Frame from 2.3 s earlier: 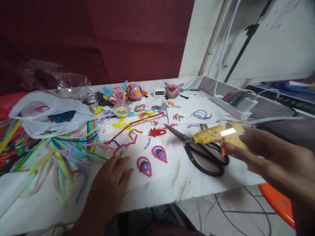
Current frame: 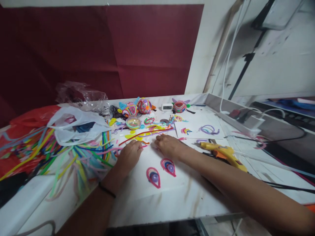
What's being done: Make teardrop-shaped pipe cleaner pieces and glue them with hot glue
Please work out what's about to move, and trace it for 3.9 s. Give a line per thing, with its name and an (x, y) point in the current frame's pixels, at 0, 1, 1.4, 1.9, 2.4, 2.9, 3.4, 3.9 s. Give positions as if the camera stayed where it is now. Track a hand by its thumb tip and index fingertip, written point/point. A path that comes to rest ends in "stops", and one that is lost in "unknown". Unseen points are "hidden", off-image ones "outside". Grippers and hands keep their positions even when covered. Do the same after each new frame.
yellow hot glue gun: (222, 151) (222, 151) (221, 148) (222, 144) (220, 135) (222, 139) stops
black-handled scissors: (207, 155) (207, 155) (207, 155) (207, 155) (207, 155) (207, 155) (207, 155) (200, 158)
left hand: (140, 148)/(142, 150) (143, 151)/(142, 153) (148, 146)/(145, 150) (147, 148)/(143, 147) (141, 159)/(140, 152) (145, 153)/(142, 147) (146, 150)/(144, 145) (150, 153)/(145, 145)
right hand: (156, 150)/(157, 146) (207, 165)/(202, 166) (235, 160)/(234, 157) (231, 153)/(234, 145) (222, 139)/(227, 136) (202, 170)/(194, 166) (184, 164)/(178, 159) (217, 170)/(213, 166)

